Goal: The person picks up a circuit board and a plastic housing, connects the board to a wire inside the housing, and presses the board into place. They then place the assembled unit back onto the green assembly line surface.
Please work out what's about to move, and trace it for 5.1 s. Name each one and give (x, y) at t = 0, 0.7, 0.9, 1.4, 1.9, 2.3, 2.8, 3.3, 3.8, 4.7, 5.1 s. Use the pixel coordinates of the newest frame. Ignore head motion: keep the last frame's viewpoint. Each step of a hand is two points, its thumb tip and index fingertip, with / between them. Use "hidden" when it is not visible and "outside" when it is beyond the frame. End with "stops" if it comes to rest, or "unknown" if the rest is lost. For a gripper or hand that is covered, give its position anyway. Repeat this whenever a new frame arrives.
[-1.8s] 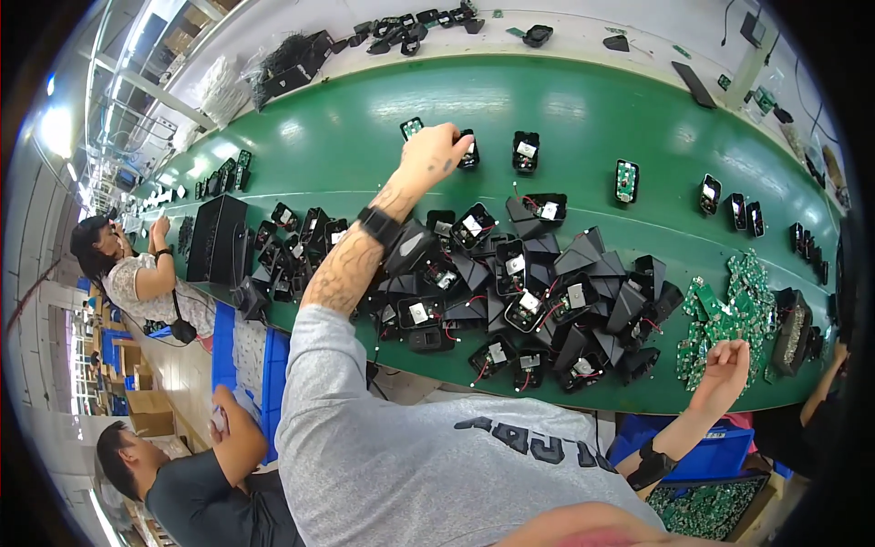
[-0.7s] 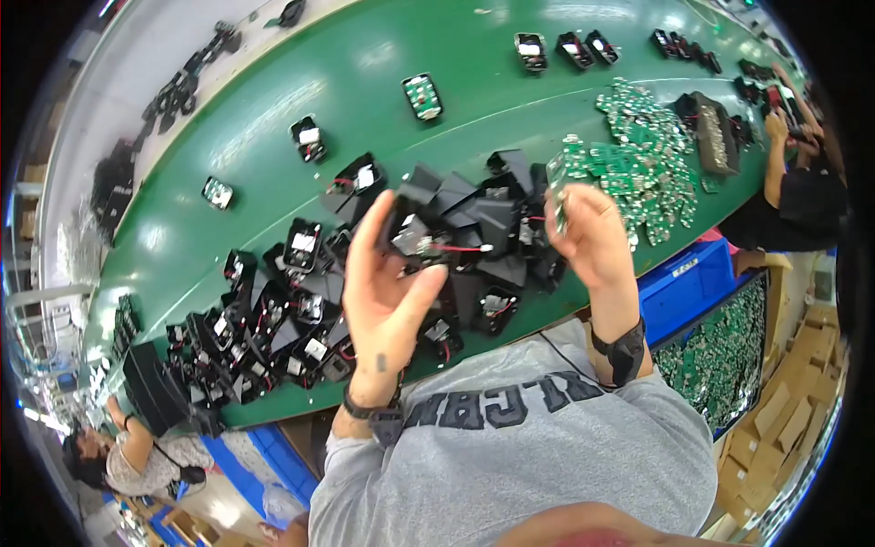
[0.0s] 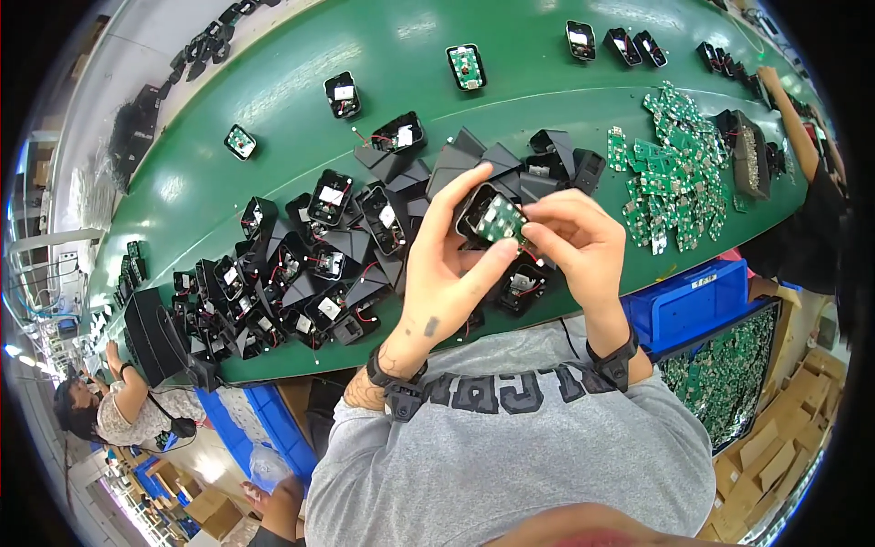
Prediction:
black plastic housing: (485, 215) (475, 225) (472, 229) (462, 241) (471, 247) (481, 258) (489, 266) (493, 274) (494, 265) (419, 239) (437, 249)
green circuit board: (502, 223) (498, 223) (498, 224) (511, 223) (515, 222) (513, 221) (524, 225) (518, 230) (520, 230) (459, 231) (474, 225)
left hand: (507, 245)/(479, 167) (501, 231)/(479, 182) (498, 233)/(477, 186) (505, 237)/(485, 220) (506, 242)/(494, 236) (512, 248)/(491, 222) (517, 256)/(506, 215) (516, 261)/(512, 226) (516, 255)/(512, 219) (467, 211)/(456, 153) (494, 232)/(476, 156)
right hand: (531, 228)/(529, 209) (528, 231)/(532, 225) (524, 230)/(532, 224) (517, 231)/(522, 230) (513, 233)/(520, 235) (521, 223)/(526, 220) (541, 226)/(543, 234) (528, 231)/(533, 224) (528, 220)/(525, 181) (505, 204)/(510, 192) (513, 206)/(525, 203)

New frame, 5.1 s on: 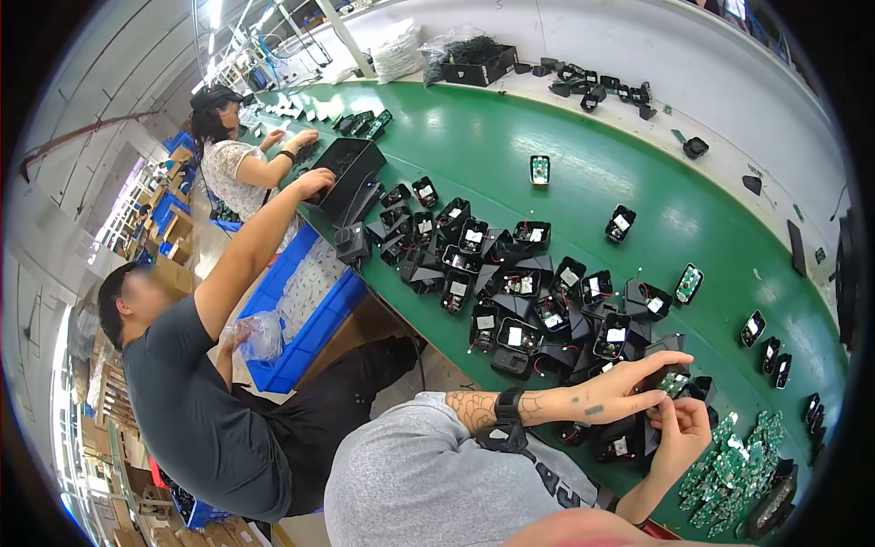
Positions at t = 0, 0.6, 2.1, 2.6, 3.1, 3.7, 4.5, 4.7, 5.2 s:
black plastic housing: (659, 379) (669, 405) (700, 268) (673, 261) stops
green circuit board: (673, 386) (673, 411) (700, 266) (673, 260) stops
black plastic housing: (621, 223) (621, 223) (621, 223) (596, 211) (615, 202) (655, 372) (661, 390) (665, 394) (657, 393)
green circuit board: hidden hidden (723, 414) (724, 438) (725, 437) (636, 434) (666, 406) (657, 413) (643, 423)
left hand: (655, 401)/(685, 356) (650, 422)/(694, 392) (650, 242)/(649, 217) (611, 193)/(600, 174) (615, 207)/(618, 194) (651, 379)/(672, 353) (644, 417)/(674, 371) (645, 413)/(674, 372) (641, 408)/(666, 373)
right hand: (666, 399)/(672, 404) (667, 417)/(686, 385) (713, 422)/(723, 429) (717, 439)/(733, 435) (718, 443)/(730, 432) (646, 440)/(664, 421) (647, 435)/(659, 421) (640, 434)/(653, 420) (629, 440)/(640, 425)

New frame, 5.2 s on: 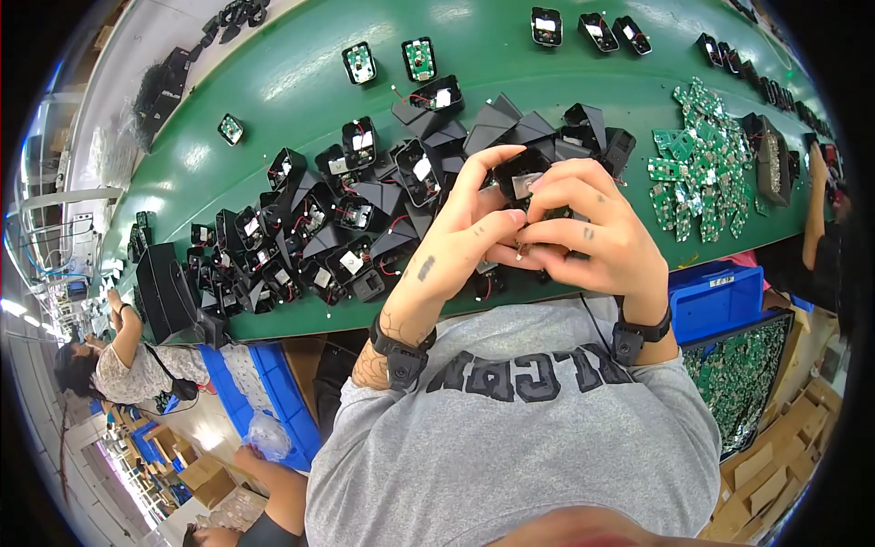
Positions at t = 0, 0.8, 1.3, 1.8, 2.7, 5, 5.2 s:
black plastic housing: (524, 181) (522, 178) (516, 183) (489, 169) (493, 177) (509, 214) (511, 217)
green circuit board: (533, 230) (541, 226) (550, 231) (542, 169) (535, 161) (558, 188) (561, 190)
left hand: (517, 215)/(514, 150) (530, 212)/(511, 140) (535, 235)/(509, 135) (540, 198)/(465, 125) (528, 188)/(485, 156) (534, 206)/(522, 211) (533, 204)/(521, 207)
right hand: (543, 252)/(533, 234) (546, 265)/(536, 244) (553, 238)/(556, 224) (549, 200)/(556, 191) (537, 194)/(539, 179) (551, 202)/(588, 217) (557, 205)/(587, 219)

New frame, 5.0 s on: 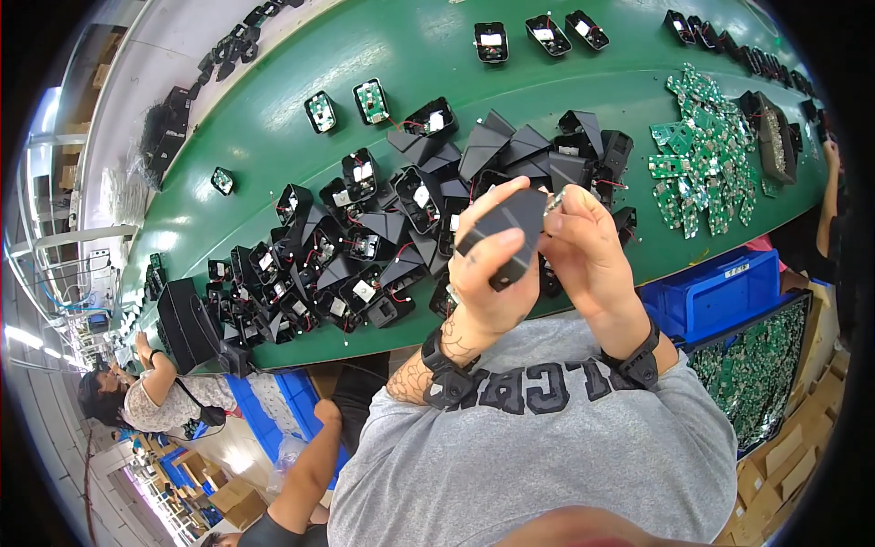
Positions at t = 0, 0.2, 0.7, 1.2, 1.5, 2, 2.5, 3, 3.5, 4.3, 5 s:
black plastic housing: (503, 238) (505, 240) (505, 241) (509, 217) (498, 192) (532, 205) (540, 197) (547, 203) (486, 124) (368, 94) (368, 94)
green circuit board: (554, 202) (557, 204) (556, 205) (550, 200) (560, 204) (550, 208) (544, 200) (544, 204) (494, 120) (405, 100) (367, 95)
black plastic housing: (491, 42) (491, 42) (491, 42) (491, 42) (491, 42) (491, 42) (491, 42) (491, 42) (491, 42) (453, 56) (502, 166)
green circuit board: hidden hidden hidden hidden hidden hidden hidden hidden hidden (673, 173) (539, 271)
left hand: (531, 223)/(514, 235) (530, 221)/(511, 232) (528, 223)/(515, 235) (542, 222)/(497, 185) (513, 208)/(483, 141) (539, 214)/(542, 165) (544, 238)/(530, 152) (549, 236)/(530, 150) (475, 145)/(481, 90) (454, 49)/(444, 36) (505, 167)/(496, 112)
right hand: (548, 218)/(587, 228) (554, 221)/(586, 230) (548, 224)/(588, 232) (550, 213)/(561, 191) (568, 206)/(570, 197) (563, 205)/(567, 166) (561, 213)/(562, 163) (546, 212)/(537, 158) (625, 171)/(629, 135) (668, 172)/(678, 163) (565, 244)/(566, 232)

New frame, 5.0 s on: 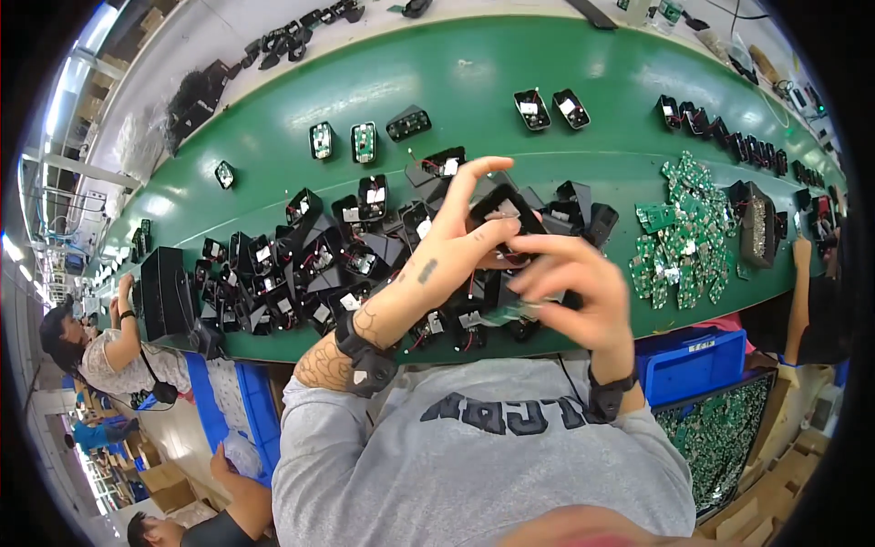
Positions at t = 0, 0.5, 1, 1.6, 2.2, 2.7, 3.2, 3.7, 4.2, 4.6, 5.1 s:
black plastic housing: (503, 219) (488, 250) (478, 251) (484, 256) (504, 269) (500, 271) (493, 253) (517, 225) (518, 230) (515, 234) (506, 245)
green circuit board: (517, 313) (580, 254) (557, 281) (547, 278) (536, 270) (531, 276) (530, 255) (539, 230) (542, 221) (533, 219) (523, 227)
left hand: (505, 221)/(508, 173) (496, 260)/(489, 215) (489, 258)/(476, 219) (496, 267)/(485, 227) (519, 280)/(513, 241) (519, 281)/(513, 252) (515, 261)/(507, 237) (525, 246)/(501, 216) (524, 254)/(501, 224) (515, 256)/(503, 228) (505, 259)/(494, 233)
right hand: (543, 294)/(545, 284) (586, 235)/(570, 239) (560, 288)/(546, 283) (540, 292)/(542, 268) (543, 297)/(546, 273) (535, 291)/(543, 282) (545, 291)/(546, 288) (617, 240)/(621, 217) (566, 243)/(557, 233) (567, 225)/(562, 212) (546, 251)/(542, 246)

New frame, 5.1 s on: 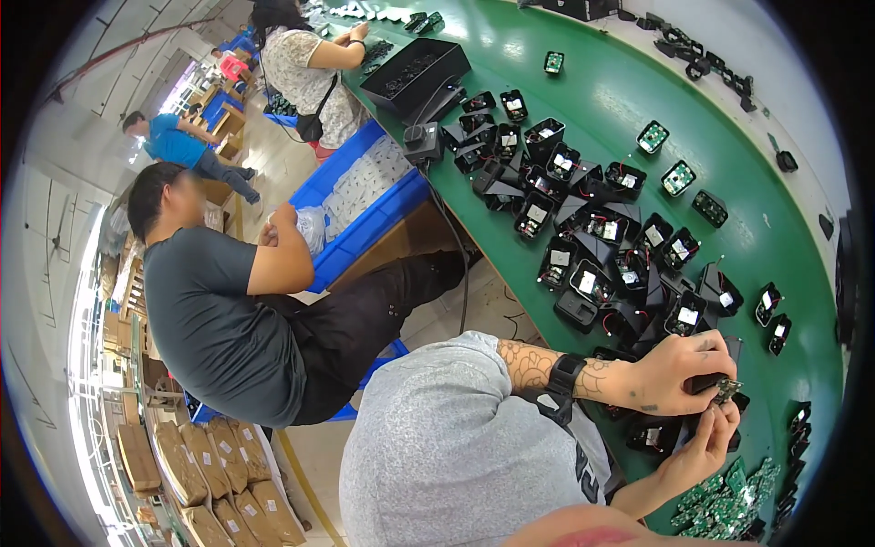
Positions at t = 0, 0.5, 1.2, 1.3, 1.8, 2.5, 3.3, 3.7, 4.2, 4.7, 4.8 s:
black plastic housing: (706, 384) (692, 369) (687, 390) (687, 391) (682, 400) (697, 404) (704, 413) (710, 411) (713, 400) (741, 224) (721, 205)
green circuit board: (726, 391) (708, 380) (702, 412) (702, 412) (697, 416) (698, 417) (704, 415) (710, 410) (738, 305) (743, 223) (724, 204)
left hand: (707, 395)/(725, 377) (699, 380)/(717, 368) (684, 398)/(708, 400) (683, 400)/(707, 404) (676, 421)/(705, 388) (690, 407)/(724, 399) (685, 421)/(736, 391) (693, 420)/(736, 398) (692, 413)/(717, 413) (738, 233)/(750, 211) (724, 218)/(731, 196)
right hand: (708, 415)/(710, 410) (690, 399)/(697, 398) (686, 412)/(693, 411) (687, 411)/(696, 411) (704, 419)/(703, 415) (693, 427)/(703, 424) (700, 421)/(726, 395) (707, 422)/(731, 400) (699, 417)/(729, 400) (732, 457)/(742, 460) (727, 453)/(739, 455)

